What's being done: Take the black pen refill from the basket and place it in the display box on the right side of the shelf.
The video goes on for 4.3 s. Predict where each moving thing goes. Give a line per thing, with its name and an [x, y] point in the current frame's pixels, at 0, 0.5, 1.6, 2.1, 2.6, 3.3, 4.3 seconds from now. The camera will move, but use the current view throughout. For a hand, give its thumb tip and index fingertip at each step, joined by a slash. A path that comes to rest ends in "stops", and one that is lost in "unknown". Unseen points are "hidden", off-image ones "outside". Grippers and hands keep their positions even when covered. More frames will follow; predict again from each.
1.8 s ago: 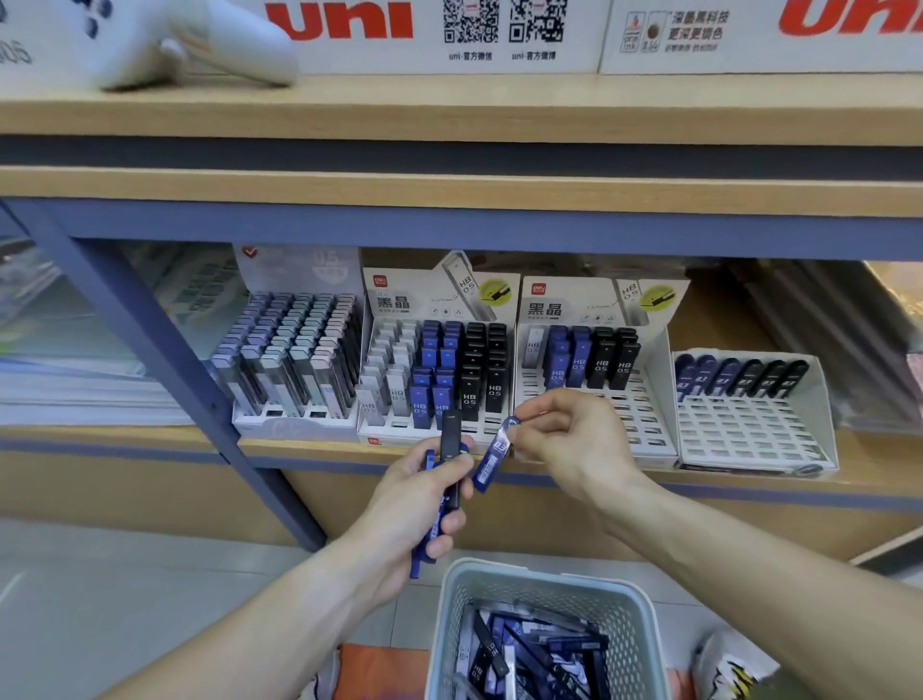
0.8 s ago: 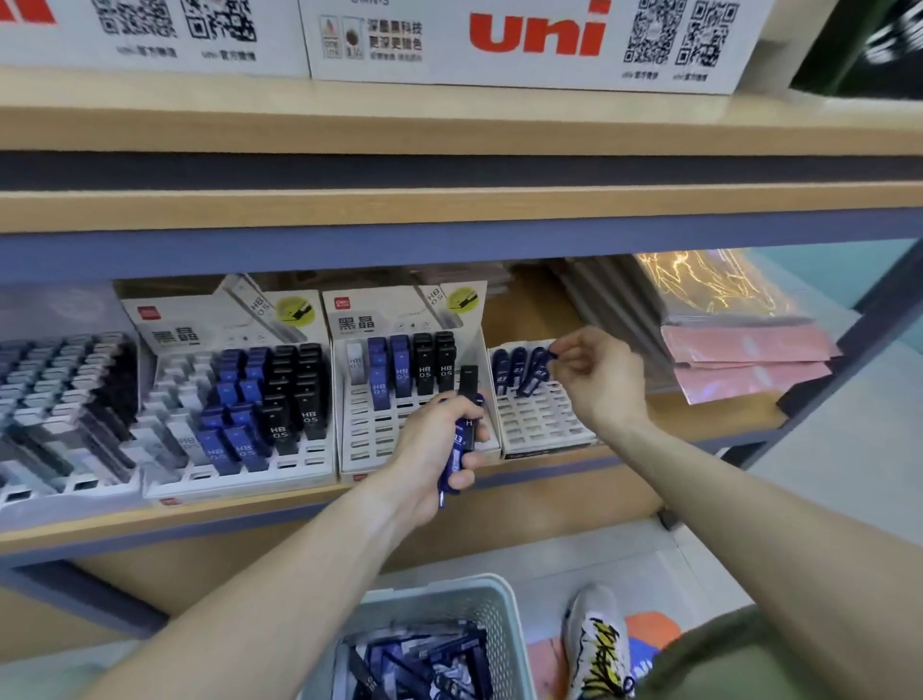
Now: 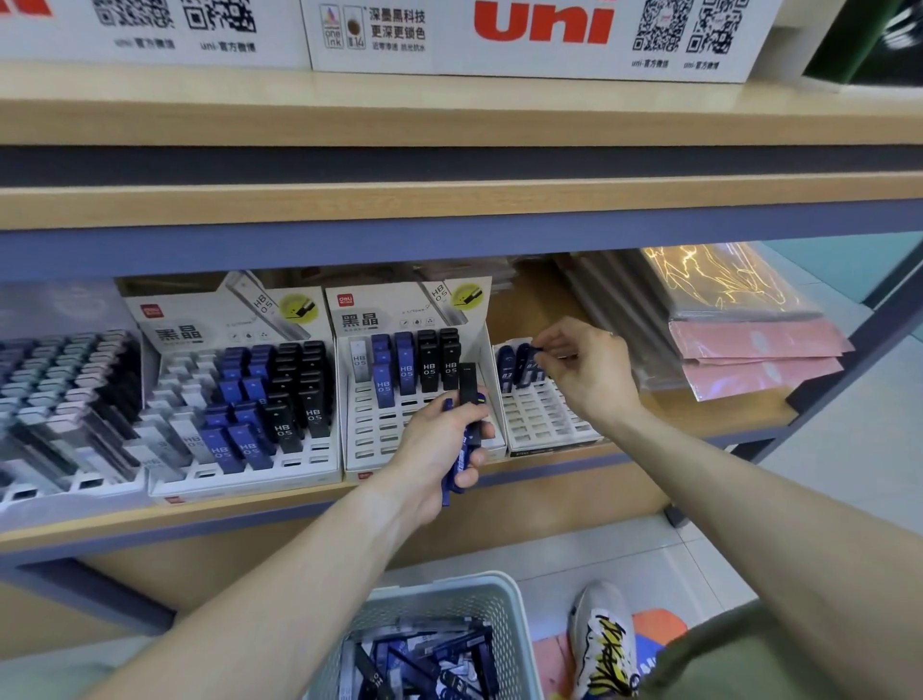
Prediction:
black lead refill case: [467, 395] [469, 398] [495, 406] [479, 400] [405, 412] [291, 463] [310, 421]
blue lead refill case: [454, 460] [455, 462] [468, 463] [448, 462] [341, 504] [189, 543] [195, 572]
left hand: [485, 411]/[487, 399] [486, 415]/[488, 404] [509, 426]/[509, 412] [496, 422]/[499, 408] [401, 444]/[397, 415] [239, 430]/[240, 455] [239, 484]/[265, 475]
right hand: [543, 355]/[538, 348] [559, 349]/[556, 342] [548, 364]/[530, 348] [530, 353]/[532, 342] [410, 375]/[414, 361] [309, 493]/[301, 466] [309, 423]/[302, 399]

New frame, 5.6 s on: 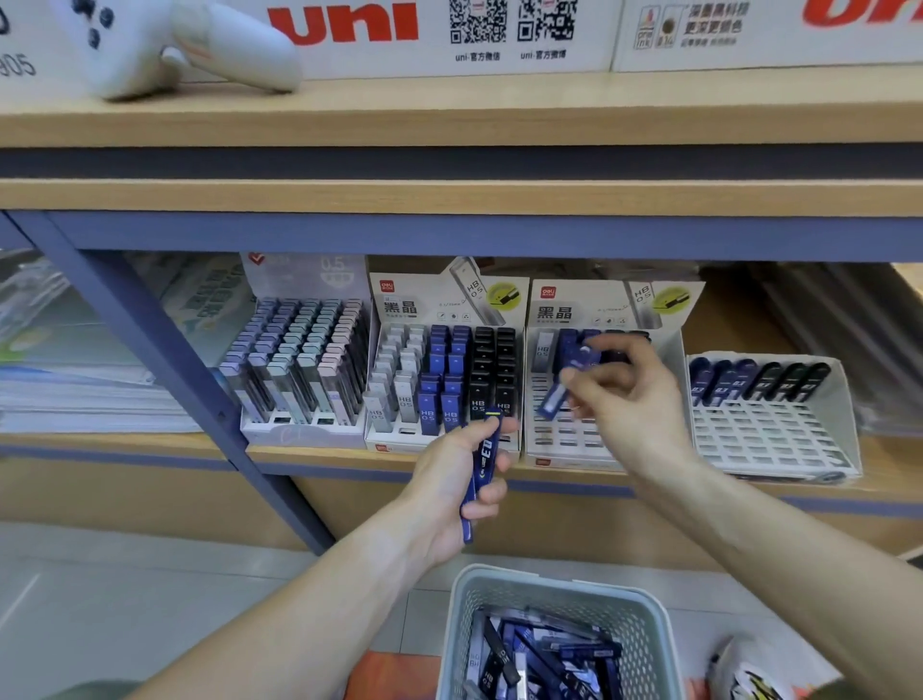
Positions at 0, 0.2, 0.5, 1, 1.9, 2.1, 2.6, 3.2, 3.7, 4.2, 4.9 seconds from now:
blue lead refill case: [567, 382] [612, 364] [601, 371] [712, 382] [751, 382] [751, 381] [752, 383] [764, 381] [750, 386] [755, 382] [767, 380]
blue lead refill case: [486, 455] [509, 444] [523, 442] [626, 419] [682, 415] [684, 415] [687, 415] [686, 415] [688, 416] [681, 420] [729, 429]
blue lead refill case: [469, 499] [482, 495] [484, 486] [581, 459] [632, 457] [633, 457] [634, 457] [635, 457] [635, 458] [625, 461] [654, 458]
left hand: [496, 425]/[519, 430] [515, 439]/[542, 434] [534, 439]/[544, 447] [635, 415]/[638, 428] [682, 421]/[672, 417] [685, 421]/[672, 414] [688, 421]/[673, 413] [689, 421]/[673, 413] [690, 421]/[674, 413] [686, 435]/[668, 417] [726, 438]/[712, 430]
right hand: [568, 371]/[588, 346] [618, 360]/[630, 338] [608, 368]/[609, 346] [728, 372]/[738, 353] [780, 375]/[767, 362] [780, 374]/[767, 361] [779, 375]/[769, 364] [798, 379]/[799, 368] [768, 379]/[756, 370] [791, 380]/[763, 352] [793, 382]/[789, 371]

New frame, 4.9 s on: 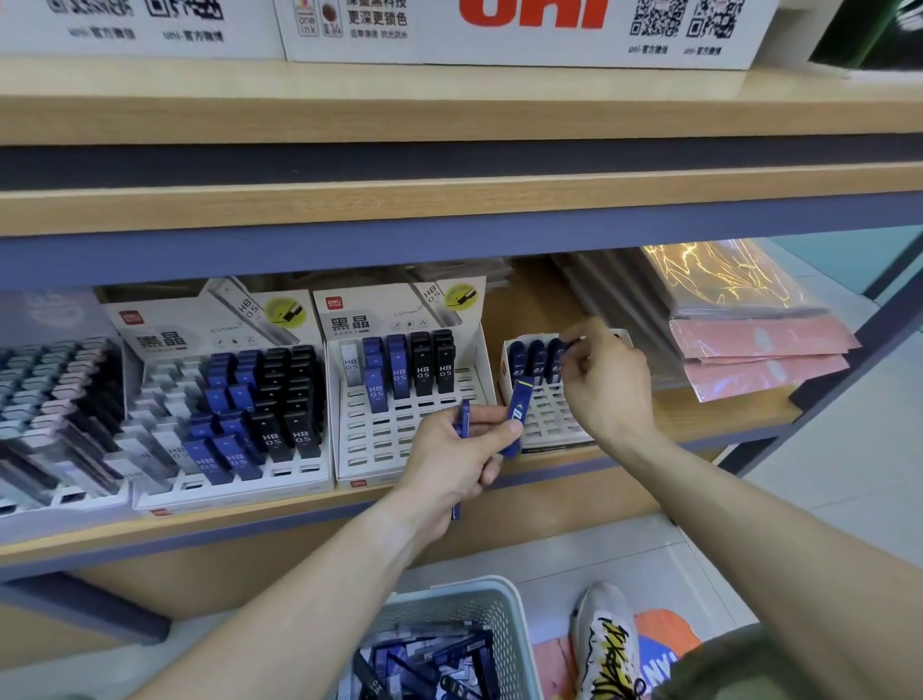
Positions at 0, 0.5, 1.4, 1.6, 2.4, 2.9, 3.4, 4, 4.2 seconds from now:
blue lead refill case: [515, 417] [508, 400] [534, 364] [521, 368] stops
blue lead refill case: hidden hidden [522, 445] [517, 444] [492, 459] [503, 455] [531, 398] [535, 389] [556, 369]
blue lead refill case: [460, 458] [444, 460] hidden hidden [478, 488] [476, 484] [466, 479] stops
left hand: [518, 424]/[509, 419] [508, 428]/[495, 415] [529, 444]/[530, 445] [521, 442]/[516, 450] [500, 423]/[530, 443] [511, 433]/[528, 441] [512, 410]/[529, 416] [528, 424]/[515, 399] [514, 423]/[518, 409]
right hand: [573, 360]/[569, 350] [512, 375]/[519, 360] [546, 365]/[544, 354] [539, 366]/[535, 355] [539, 441]/[534, 430] [509, 438]/[508, 439] [552, 381]/[552, 377] [556, 371]/[557, 359] [575, 360]/[569, 349]

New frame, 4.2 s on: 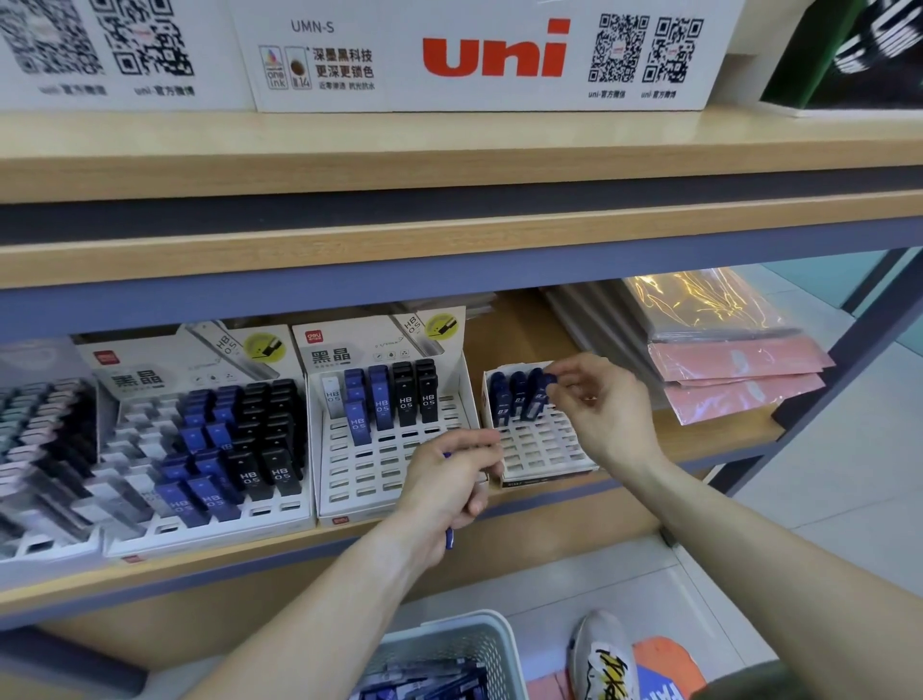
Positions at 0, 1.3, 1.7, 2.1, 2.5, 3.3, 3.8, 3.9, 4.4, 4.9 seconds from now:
blue lead refill case: [448, 505] [502, 459] [571, 391] [562, 388] [543, 387] [542, 390] [540, 399] stops
left hand: [496, 453]/[500, 438] [505, 429]/[500, 413] [517, 463]/[532, 441] [504, 448]/[529, 410] [504, 449]/[528, 407] [508, 454]/[532, 449] [506, 467]/[507, 447] [507, 470]/[513, 445] [435, 620]/[445, 560] outside
right hand: [556, 387]/[549, 376] [486, 468]/[502, 427] [567, 377]/[594, 363] [554, 383]/[575, 377] [544, 390]/[556, 384] [543, 402]/[551, 394] [547, 436]/[557, 404] [551, 435]/[559, 400] [493, 627]/[494, 584] outside

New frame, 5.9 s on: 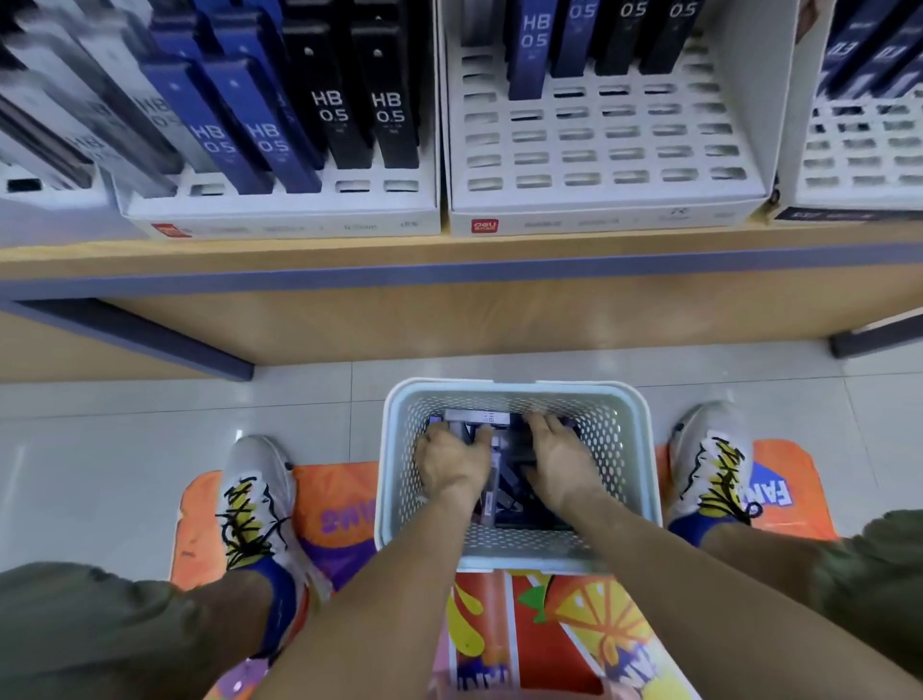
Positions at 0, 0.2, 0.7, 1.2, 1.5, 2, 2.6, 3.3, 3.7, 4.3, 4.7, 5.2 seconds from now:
white lead refill case: hidden hidden hidden hidden hidden hidden [525, 460] [507, 408] [485, 189] [187, 152] [5, 39] [78, 97]
white lead refill case: hidden hidden hidden hidden hidden hidden hidden [501, 462] [340, 283] [4, 224] [60, 272] [81, 283]
clear lead refill case: hidden hidden hidden [472, 433] [487, 460] [464, 471] [463, 474] [468, 475] [265, 322] outside outside [21, 315]
left hand: [487, 421]/[447, 431] [482, 400]/[461, 419] [489, 426]/[480, 416] [484, 407]/[491, 412] [492, 424]/[498, 428] [468, 452]/[477, 444] [484, 445]/[476, 447] [496, 414]/[514, 429] [325, 128]/[368, 242] outside/[95, 100] outside/[129, 195] [26, 146]/[131, 220]
right hand: [538, 466]/[527, 414] [522, 469]/[523, 422] [516, 457]/[520, 416] [488, 479]/[495, 463] [485, 463]/[493, 450] [525, 474]/[539, 445] [533, 479]/[543, 481] [501, 445]/[504, 451] [537, 242]/[535, 148] [152, 175]/outside outside [55, 78]/outside

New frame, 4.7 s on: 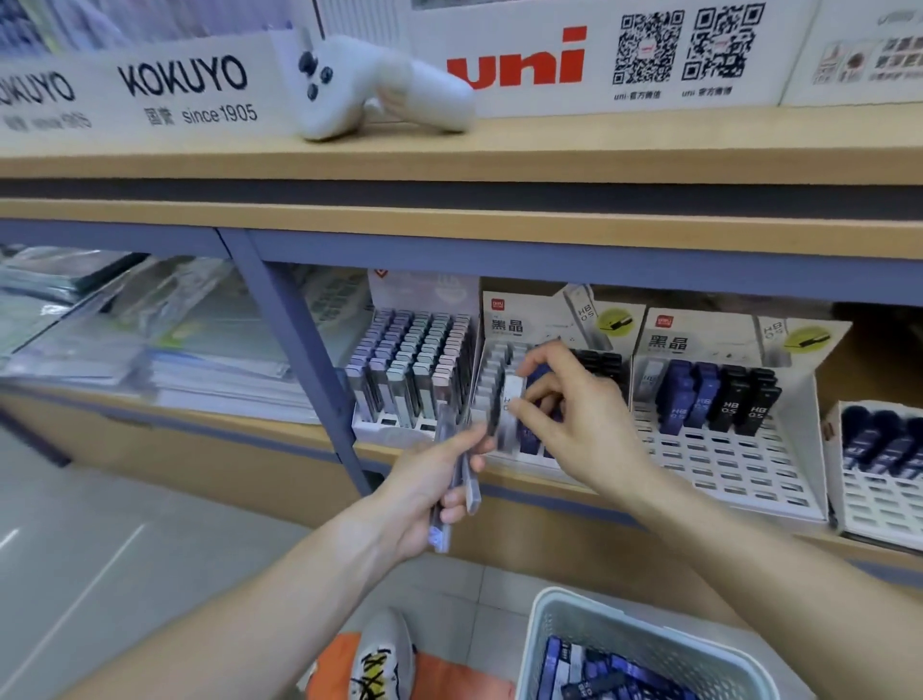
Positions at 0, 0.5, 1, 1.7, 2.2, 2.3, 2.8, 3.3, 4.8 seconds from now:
white lead refill case: [469, 478] [466, 482] [483, 473] [618, 438] [718, 463] [724, 444] [663, 386] [653, 387] hidden
clear lead refill case: [441, 483] [439, 490] [450, 480] [524, 482] [612, 518] [612, 513] [610, 492] [612, 483] [525, 399]
left hand: [486, 427]/[496, 451] [479, 431]/[489, 459] [489, 415]/[497, 439] [589, 434]/[576, 437] [695, 495]/[676, 497] [683, 471]/[674, 486] [616, 438]/[652, 465] [619, 431]/[648, 447] [475, 433]/[491, 429]
right hand: [515, 404]/[525, 379] [505, 416]/[512, 394] [494, 434]/[516, 416] [667, 453]/[677, 439] [749, 459]/[768, 432] [750, 436]/[771, 410] [671, 385]/[673, 370] [670, 378]/[666, 366] [576, 394]/[590, 369]

